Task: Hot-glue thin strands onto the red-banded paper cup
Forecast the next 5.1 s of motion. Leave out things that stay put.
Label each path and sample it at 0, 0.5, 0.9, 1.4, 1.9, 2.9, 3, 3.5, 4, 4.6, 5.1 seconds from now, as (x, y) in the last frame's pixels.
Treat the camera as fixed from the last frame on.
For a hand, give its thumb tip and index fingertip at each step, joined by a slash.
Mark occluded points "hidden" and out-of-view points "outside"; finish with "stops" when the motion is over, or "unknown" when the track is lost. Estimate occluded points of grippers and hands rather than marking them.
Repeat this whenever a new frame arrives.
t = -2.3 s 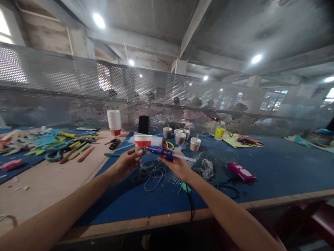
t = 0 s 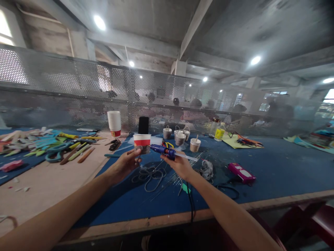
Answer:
red-banded paper cup: (142, 144) (142, 144) (141, 143) (140, 142) (141, 143) (140, 143) (142, 144) (144, 146) (145, 146) (146, 147) (147, 148)
blue hot glue gun: (164, 151) (164, 151) (165, 149) (170, 145) (167, 153) (161, 156) stops
left hand: (145, 152)/(143, 150) (144, 152)/(142, 150) (143, 151)/(143, 148) (141, 149)/(138, 150) (142, 150)/(141, 149) (143, 151)/(144, 147) (144, 151)/(144, 147) (145, 152)/(147, 148) (145, 153)/(149, 148) (146, 155)/(149, 149) (146, 155)/(151, 150)
right hand: (161, 157)/(164, 159) (162, 157)/(164, 158) (162, 155)/(165, 157) (169, 148)/(172, 153) (167, 156)/(178, 163) (141, 161)/(145, 154) (143, 159)/(146, 157) (155, 149)/(157, 151) stops

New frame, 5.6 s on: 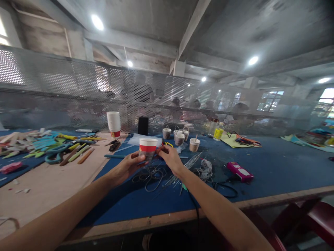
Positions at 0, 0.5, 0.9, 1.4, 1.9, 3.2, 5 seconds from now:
red-banded paper cup: (148, 149) (148, 148) (148, 148) (148, 148) (141, 144) hidden (143, 146)
blue hot glue gun: (162, 156) (162, 156) (162, 156) (162, 156) (162, 156) (170, 141) hidden
left hand: (146, 156)/(151, 152) (146, 154)/(150, 150) (148, 154)/(150, 152) (148, 154)/(149, 151) (143, 150)/(146, 149) unknown
right hand: (155, 150)/(157, 153) (157, 150)/(158, 152) (155, 151)/(156, 153) (155, 149)/(156, 153) (145, 165)/(145, 165) (171, 145)/(172, 148) unknown

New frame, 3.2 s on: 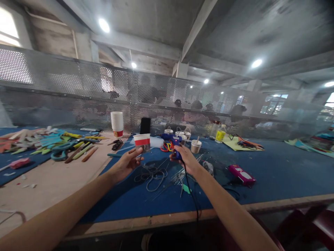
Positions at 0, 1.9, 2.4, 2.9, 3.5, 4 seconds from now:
blue hot glue gun: (173, 141) hidden (164, 154) stops

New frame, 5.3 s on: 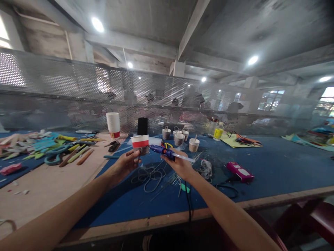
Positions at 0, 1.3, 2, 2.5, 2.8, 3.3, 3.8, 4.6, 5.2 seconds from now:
blue hot glue gun: (164, 151) (167, 146) (163, 160) (157, 160) stops
right hand: (162, 156)/(166, 157) (166, 151)/(169, 150) (166, 160)/(173, 161) (153, 158)/(154, 152) (138, 160)/(142, 161) (155, 147)/(155, 151) (156, 147)/(156, 149) (155, 148)/(157, 151) (154, 149)/(156, 153)

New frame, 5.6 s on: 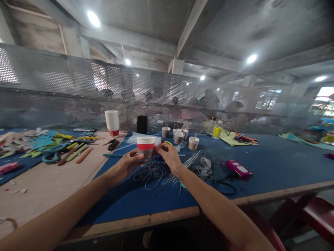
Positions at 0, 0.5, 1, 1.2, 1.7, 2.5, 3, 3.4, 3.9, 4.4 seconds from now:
right hand: (155, 147)/(157, 151) (154, 148)/(157, 152) (155, 148)/(157, 151) (153, 149)/(155, 153) (153, 150)/(154, 153) (154, 148)/(154, 151) (153, 151)/(154, 152) (151, 154)/(152, 152) (154, 151)/(155, 153) (154, 151)/(156, 153)

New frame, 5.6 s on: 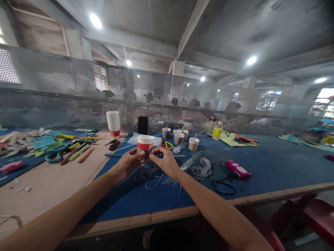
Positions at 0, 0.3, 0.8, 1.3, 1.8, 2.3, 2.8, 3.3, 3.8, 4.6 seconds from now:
blue hot glue gun: (160, 156) (160, 156) (160, 156) (160, 156) (167, 158) (170, 140) (167, 144) (163, 150) stops
right hand: (150, 156)/(151, 155) (148, 157)/(149, 160) (148, 159)/(148, 155) (149, 156)/(148, 156) (166, 162)/(174, 165) (171, 145)/(172, 149) (163, 151)/(163, 153) (161, 156)/(161, 153) (160, 157)/(162, 155) (161, 157)/(164, 156)

